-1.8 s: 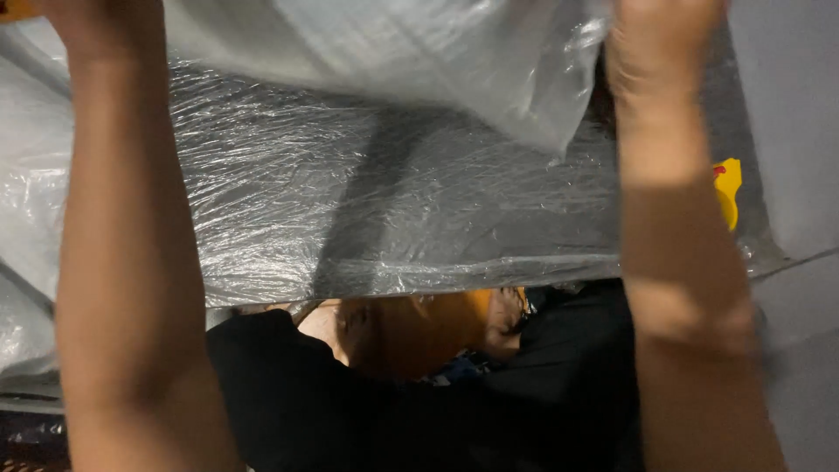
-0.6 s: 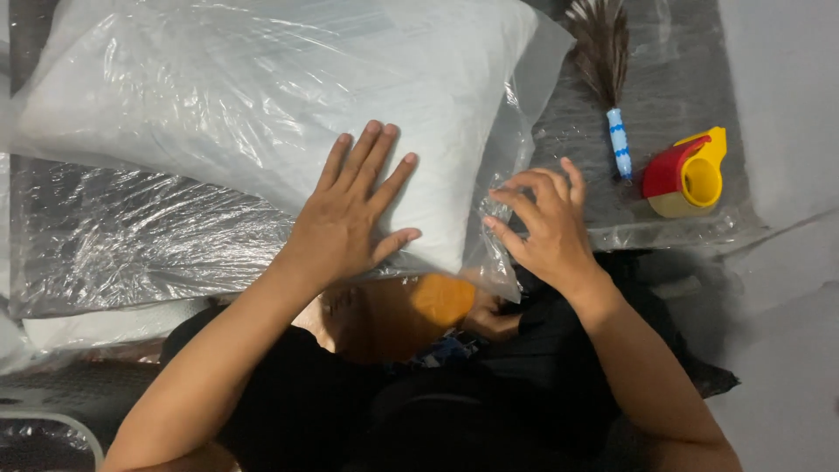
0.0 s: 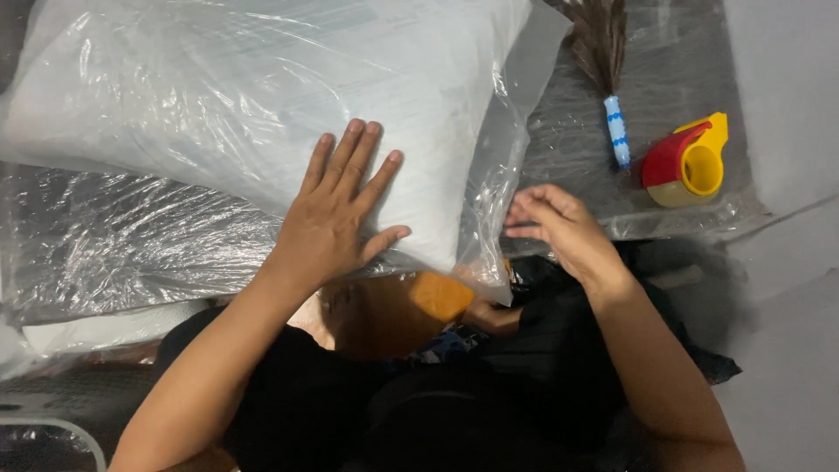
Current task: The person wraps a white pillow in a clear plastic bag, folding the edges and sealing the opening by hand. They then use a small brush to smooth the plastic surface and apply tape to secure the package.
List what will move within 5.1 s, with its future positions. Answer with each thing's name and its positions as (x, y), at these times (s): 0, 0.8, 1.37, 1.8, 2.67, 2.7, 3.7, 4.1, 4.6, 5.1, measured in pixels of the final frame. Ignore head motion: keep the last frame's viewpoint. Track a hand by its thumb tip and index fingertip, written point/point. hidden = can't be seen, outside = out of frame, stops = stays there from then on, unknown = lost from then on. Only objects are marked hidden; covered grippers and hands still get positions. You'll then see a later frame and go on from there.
white pillow in clear plastic bag: (288, 105) (300, 105) (294, 102) (311, 142) (329, 135) (329, 134) (331, 129) (339, 127) (337, 122) (329, 118)
feather duster with blue handle: (603, 55) (603, 55) (603, 55) (603, 55) (576, 15) (578, 12) outside outside outside (363, 198)
left hand: (412, 229)/(399, 148) (118, 66)/(38, 56) (129, 155)/(112, 177) (157, 215)/(130, 212) (212, 259)/(184, 253) (210, 261)/(186, 255) (346, 272)/(361, 288) (355, 274)/(368, 290) (354, 272)/(371, 303) (341, 269)/(373, 297)
right hand: (520, 210)/(513, 202) (518, 187)/(516, 170) (555, 76)/(601, 34) (425, 146)/(492, 93) (595, 84)/(639, 54) (599, 87)/(637, 68) (531, 50)/(538, 9) (518, 27)/(537, 11) (533, 26)/(549, 32) (500, 170)/(512, 159)

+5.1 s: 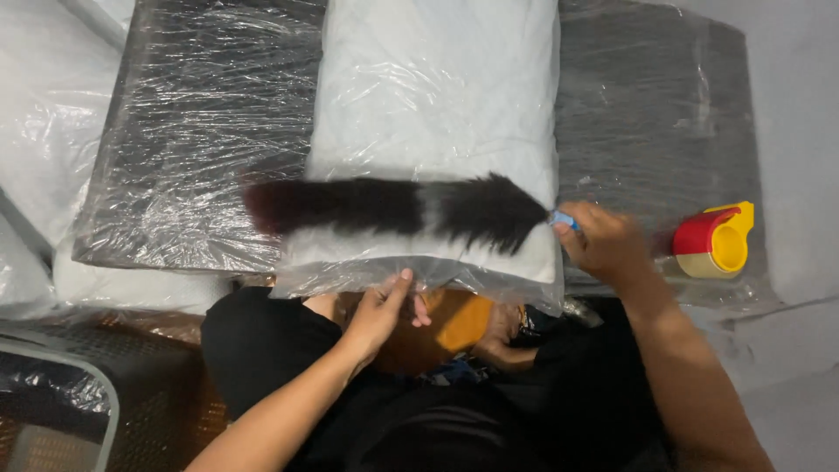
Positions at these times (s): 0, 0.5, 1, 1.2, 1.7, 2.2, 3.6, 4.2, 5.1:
white pillow in clear plastic bag: (435, 134) (433, 143) (438, 128) (479, 126) (461, 167) (472, 163) (468, 173) (477, 158) (472, 168)
feather duster with blue handle: (439, 210) (490, 114) (576, 68) (667, 39) (454, 86) (547, 66) (614, 71) (425, 202) (679, 92)
left hand: (408, 268)/(427, 301) (414, 276)/(421, 300) (362, 165)/(312, 146) (376, 166)/(348, 158) (286, 159)/(318, 153) (369, 216)/(332, 187) (351, 205)/(331, 211) (353, 215)/(328, 212) (361, 211)/(340, 204)
right hand: (563, 216)/(574, 209) (575, 189)/(592, 192) (543, 159)/(547, 172) (602, 109)/(607, 130) (539, 197)/(556, 189) (627, 164)/(652, 171) (630, 178)/(642, 180) (560, 213)/(568, 184) (656, 182)/(674, 167)

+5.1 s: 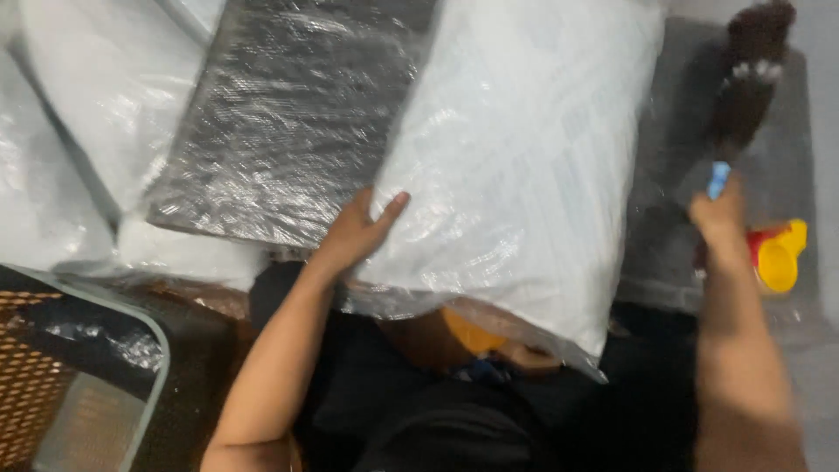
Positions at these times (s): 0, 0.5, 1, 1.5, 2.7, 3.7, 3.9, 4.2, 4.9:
white pillow in clear plastic bag: (518, 164) (501, 206) (508, 207) (495, 212) (484, 196) (508, 145) (549, 140) (518, 171) (499, 156)
feather duster with blue handle: (745, 98) (734, 206) stops
left hand: (405, 198)/(382, 191) (414, 182)/(394, 192) (353, 283)/(352, 238) (314, 278)/(312, 247) (503, 296)/(480, 283) (555, 211)/(574, 191) (593, 175)/(603, 159) (539, 233)/(525, 232) (498, 231)/(494, 235)
right hand: (706, 193)/(728, 179) (615, 228)/(615, 222) (604, 355)/(591, 336) (617, 352)/(614, 335) (581, 332)/(627, 317) (583, 212)/(575, 182) (616, 175)/(612, 148) (545, 258)/(542, 231) (601, 261)/(601, 258)

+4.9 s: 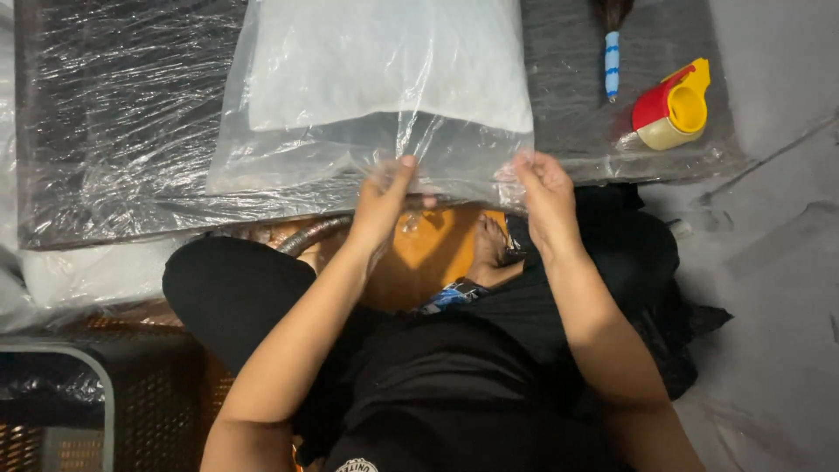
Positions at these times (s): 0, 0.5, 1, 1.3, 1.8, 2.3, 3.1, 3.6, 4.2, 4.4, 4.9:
white pillow in clear plastic bag: (383, 81) (383, 89) (389, 90) (381, 86) (371, 82) (364, 77) (382, 75) (381, 78) (381, 80) (381, 71) (383, 63)
vacuum hose with grey pipe nozzle: (312, 236) (312, 236) (312, 236) (312, 236) (656, 232) (714, 196) (521, 228) (518, 220) (521, 211) (520, 209) (528, 210)
left hand: (406, 158)/(410, 167) (454, 192)/(450, 190) (456, 214)/(460, 220) (478, 210)/(484, 215) (478, 214)/(461, 216) (476, 214)/(476, 204) (496, 202)/(489, 214) (502, 201)/(490, 220) (499, 199)/(497, 214) (499, 200)/(498, 212) (492, 207)/(487, 218)
right hand: (518, 156)/(519, 155) (618, 195)/(623, 205) (629, 197)/(652, 211) (650, 263)/(677, 269) (647, 226)/(666, 231) (681, 199)/(721, 171) (512, 244)/(525, 210) (509, 236)/(534, 187) (512, 229)/(533, 183) (513, 228)/(529, 188) (517, 225)/(537, 189)

